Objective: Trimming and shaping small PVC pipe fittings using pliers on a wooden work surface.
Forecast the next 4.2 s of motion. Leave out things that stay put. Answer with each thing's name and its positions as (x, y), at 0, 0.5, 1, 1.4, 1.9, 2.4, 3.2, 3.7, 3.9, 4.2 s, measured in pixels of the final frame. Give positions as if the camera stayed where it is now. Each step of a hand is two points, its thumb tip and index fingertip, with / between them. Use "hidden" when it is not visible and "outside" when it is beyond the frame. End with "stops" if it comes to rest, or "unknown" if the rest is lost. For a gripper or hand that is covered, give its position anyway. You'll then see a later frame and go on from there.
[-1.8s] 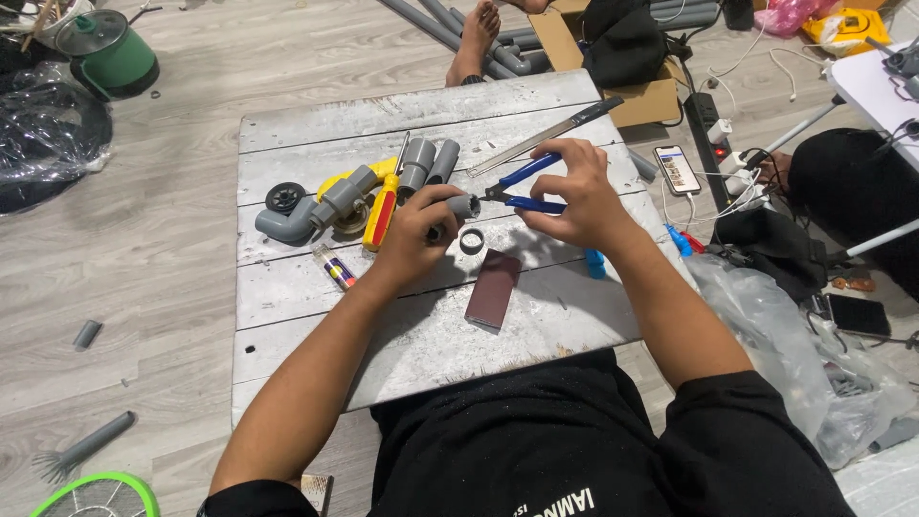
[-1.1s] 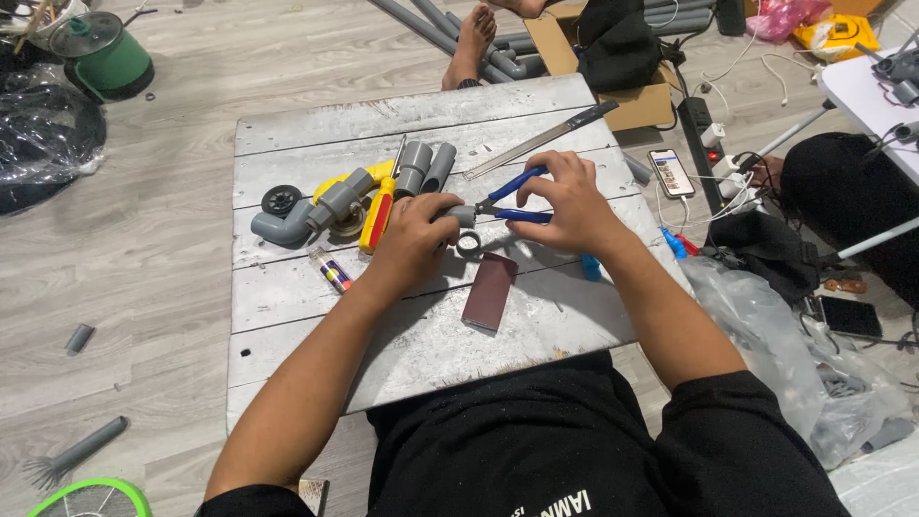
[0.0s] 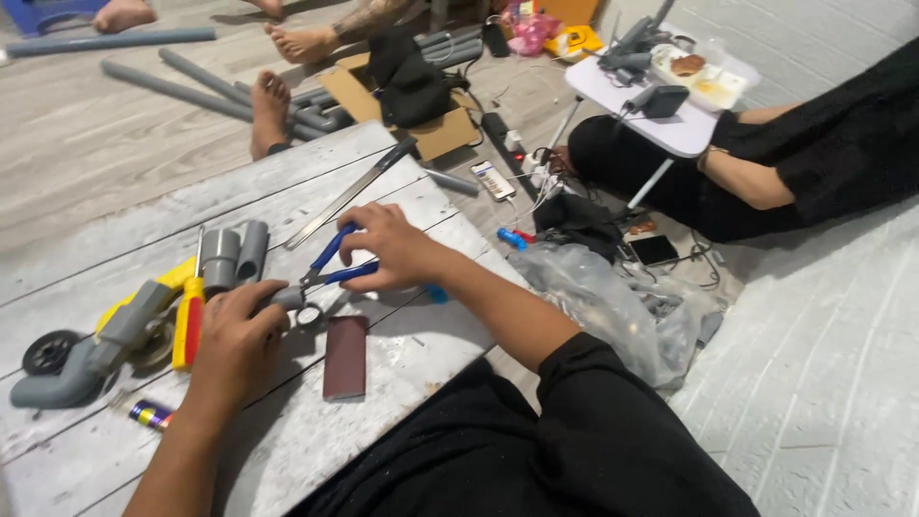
blue-handled cutting pliers: (330, 267) (335, 267) (328, 276) (316, 279) stops
small grey PVC elbow fitting: (280, 302) (283, 299) (270, 302) (260, 310) stops
left hand: (278, 323)/(283, 332) (275, 325)/(284, 331) (270, 311)/(267, 331) (260, 323)/(255, 339) (252, 327)/(251, 340) (255, 326)/(257, 338) (259, 326)/(259, 334) (260, 327)/(258, 337) stops
right hand: (342, 287)/(352, 264) (345, 290)/(352, 267) (338, 301)/(353, 273) (317, 303)/(333, 279) (315, 301)/(329, 280) (316, 303)/(332, 282) (317, 303)/(332, 284) (322, 301)/(345, 287) (320, 303)/(345, 288) (313, 305)/(335, 284)

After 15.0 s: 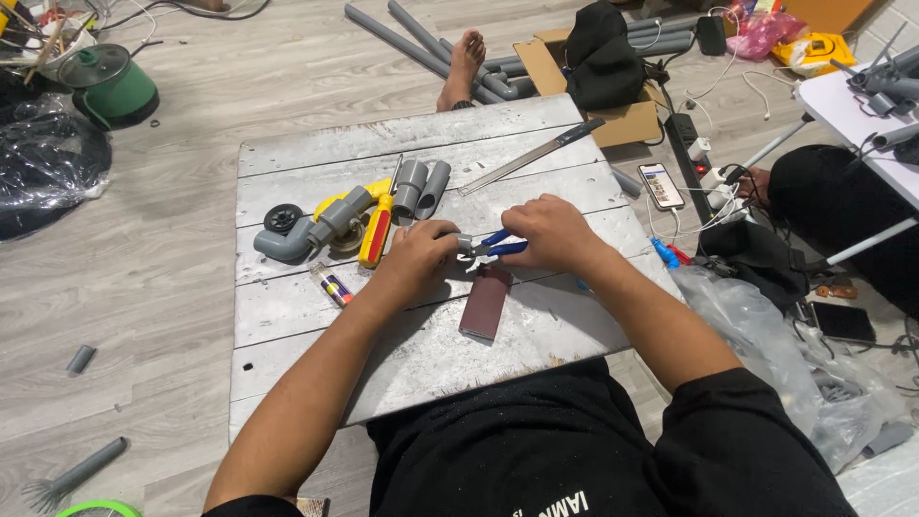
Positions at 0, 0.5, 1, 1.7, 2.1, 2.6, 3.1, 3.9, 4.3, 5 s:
small grey PVC elbow fitting: (458, 244) (459, 245) (458, 243) (458, 241) (457, 240) (454, 238) (454, 236) (443, 226) stops
left hand: (448, 261)/(451, 263) (445, 263)/(448, 264) (444, 261)/(450, 261) (442, 257)/(449, 262) (441, 260)/(448, 261) (437, 265)/(447, 263) (435, 268)/(448, 260) (432, 251)/(441, 245) (436, 259)/(445, 255) (437, 252)/(444, 253)

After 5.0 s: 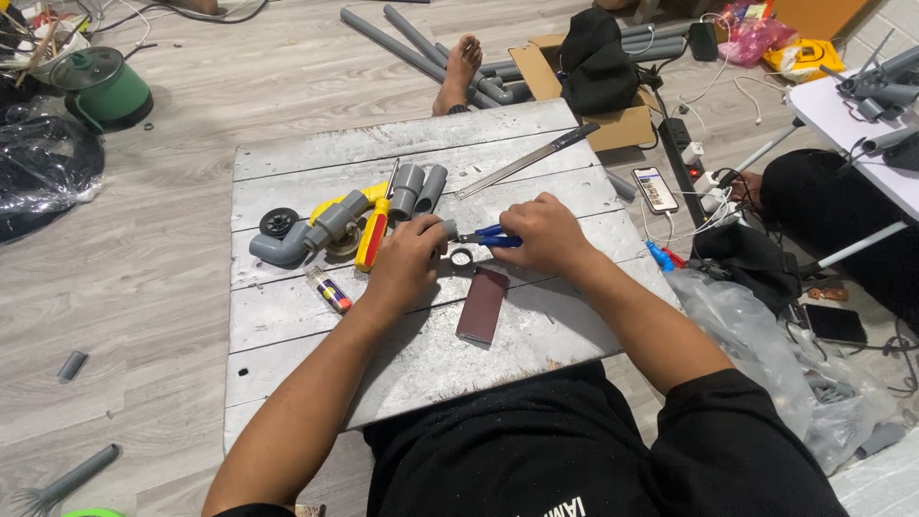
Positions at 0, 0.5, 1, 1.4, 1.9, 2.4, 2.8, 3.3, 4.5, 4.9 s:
left hand: (435, 254)/(442, 255) (434, 255)/(441, 256) (435, 264)/(446, 257) (435, 261)/(445, 253) (437, 267)/(445, 258) (442, 265)/(449, 260) (441, 266)/(450, 259) (440, 261)/(446, 260) (444, 260)/(446, 257) (456, 252)/(447, 246)
right hand: (491, 250)/(511, 239) (494, 242)/(502, 233) (498, 245)/(501, 236) (500, 248)/(494, 234) (500, 247)/(501, 234) (497, 250)/(499, 241) (495, 250)/(499, 240) (495, 250)/(494, 237) (502, 246)/(490, 210) (500, 244)/(488, 213)

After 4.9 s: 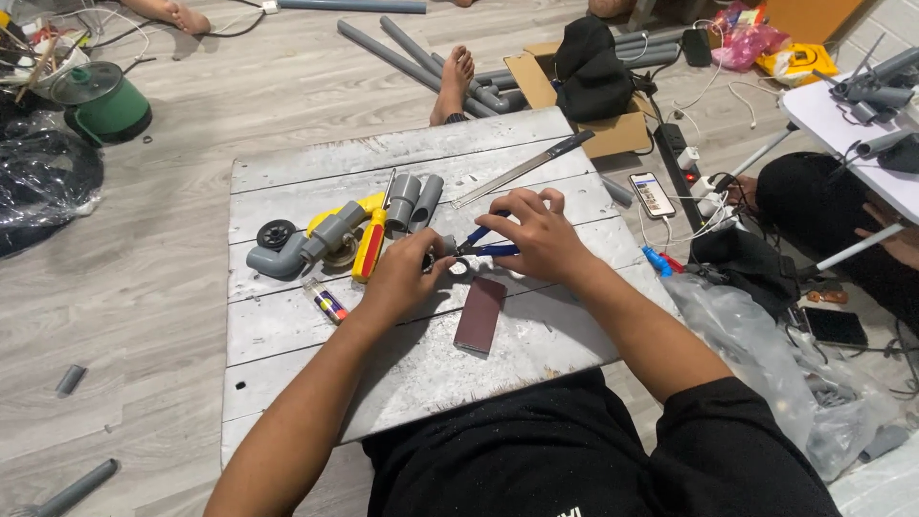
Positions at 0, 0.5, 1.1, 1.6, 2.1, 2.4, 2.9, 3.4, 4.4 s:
left hand: (449, 261)/(440, 256) (449, 266)/(447, 251) (449, 269)/(448, 252) (454, 269)/(440, 248) (450, 260)/(436, 239) (451, 259)/(435, 232) stops

